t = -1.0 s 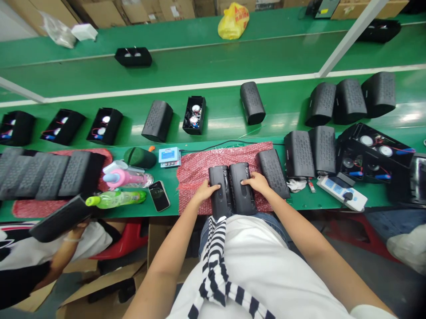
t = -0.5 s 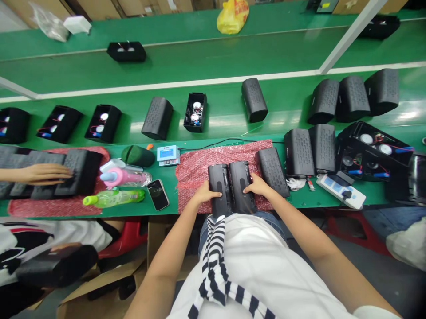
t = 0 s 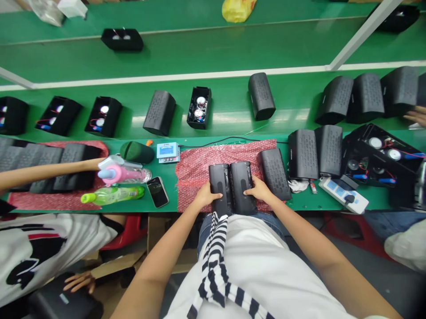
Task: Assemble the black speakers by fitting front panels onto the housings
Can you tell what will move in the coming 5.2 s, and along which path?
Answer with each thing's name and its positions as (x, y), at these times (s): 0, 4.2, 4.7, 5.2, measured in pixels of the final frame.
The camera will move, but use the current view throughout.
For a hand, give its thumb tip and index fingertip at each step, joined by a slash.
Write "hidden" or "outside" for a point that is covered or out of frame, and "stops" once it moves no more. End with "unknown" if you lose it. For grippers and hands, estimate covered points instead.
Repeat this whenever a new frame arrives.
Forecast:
right hand: (245, 194)/(246, 180) (244, 186)/(249, 173) (244, 186)/(248, 174) (242, 182)/(249, 173)

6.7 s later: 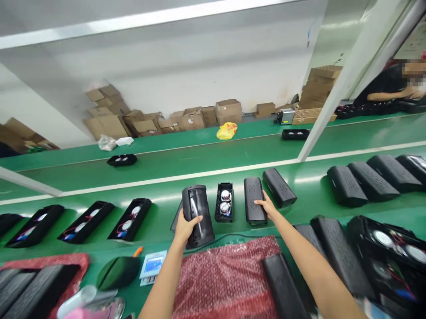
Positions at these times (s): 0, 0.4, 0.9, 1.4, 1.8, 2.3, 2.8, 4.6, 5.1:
black speaker with front panel: (198, 215) (202, 204) (218, 187) (237, 192) (241, 203) stops
black speaker with front panel: (255, 201) (264, 194) stops
black speaker with front panel: (285, 289) (285, 289) (285, 289) (285, 289) (285, 289) (285, 289) (285, 292) (200, 312) (199, 313)
black speaker with front panel: (309, 241) (309, 241) (309, 241) (309, 241) (309, 241) (309, 241) (309, 241) (307, 258) (308, 260)
open black speaker housing: (225, 202) (226, 200) (255, 233) (261, 287) (236, 290) (240, 298) (227, 297) (280, 274) (280, 274)
left hand: (200, 217)/(190, 208) (203, 209)/(195, 204) (222, 196)/(207, 186) (242, 201)/(234, 191) (213, 262)/(210, 256) (280, 313)/(264, 287) (237, 305)/(213, 270) (203, 313)/(196, 298) outside/(180, 297)
right hand: (256, 202)/(261, 190) (233, 200)/(237, 194) (260, 227)/(256, 226) (273, 287)/(265, 280) (246, 303)/(248, 287) (339, 299)/(337, 290) (289, 303)/(298, 281) (298, 257)/(316, 249) (306, 258)/(308, 260)

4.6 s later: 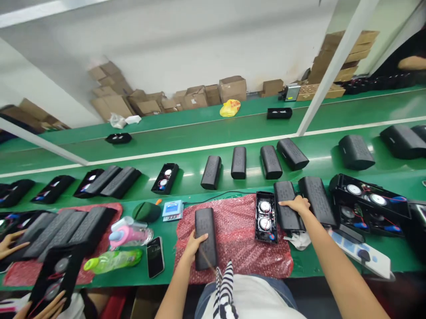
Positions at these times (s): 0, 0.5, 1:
black speaker with front panel: (288, 206) (287, 206) (279, 209)
left hand: (207, 234)/(202, 228) (215, 238)/(191, 225) (198, 243)/(186, 229)
right hand: (280, 203)/(296, 199) (286, 204)/(288, 206) (278, 206)/(282, 203)

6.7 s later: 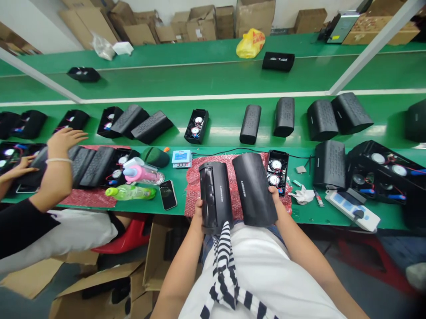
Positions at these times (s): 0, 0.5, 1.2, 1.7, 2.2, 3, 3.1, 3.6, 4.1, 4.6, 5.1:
black speaker with front panel: (216, 195) (212, 190) (207, 182) (213, 190) (223, 191) (224, 193) (224, 193) (223, 193) (223, 196) stops
black speaker with front panel: (254, 190) (251, 189) (247, 188) (243, 192) (244, 194) (240, 193) (240, 191) (244, 195) stops

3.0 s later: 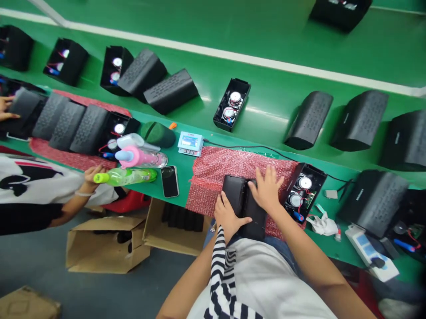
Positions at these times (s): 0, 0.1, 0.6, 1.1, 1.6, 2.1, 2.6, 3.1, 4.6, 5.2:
left hand: (249, 218)/(222, 192) (249, 218)/(222, 192) (240, 208)/(223, 191) (232, 198)/(226, 186) (232, 200)/(224, 184) (231, 198)/(225, 185) (231, 195)/(226, 184) (233, 198)/(227, 184) (233, 203)/(227, 185) (235, 206)/(229, 184)
right hand: (249, 184)/(252, 170) (254, 181)/(261, 167) (260, 205)/(265, 193) (259, 206)/(263, 189) (258, 204)/(261, 187) stops

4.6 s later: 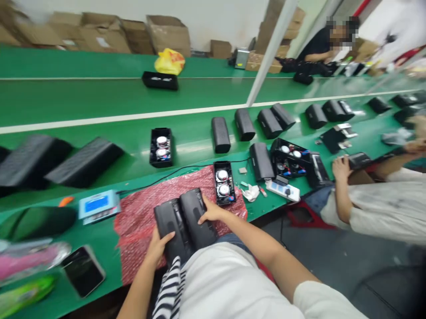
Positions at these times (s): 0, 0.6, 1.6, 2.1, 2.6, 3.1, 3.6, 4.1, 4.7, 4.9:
black speaker with front panel: hidden (198, 216) (198, 218) (199, 220) (199, 221) (199, 220) (199, 221) (199, 220) (202, 218) (205, 202)
left hand: (174, 230)/(165, 220) (176, 232)/(166, 218) (177, 232)/(167, 219) (176, 238)/(164, 220) (176, 239)/(165, 220) (176, 238)/(165, 220) (176, 239)/(165, 219) (174, 236)/(163, 218) (180, 235)/(162, 222) (171, 220)/(156, 208)

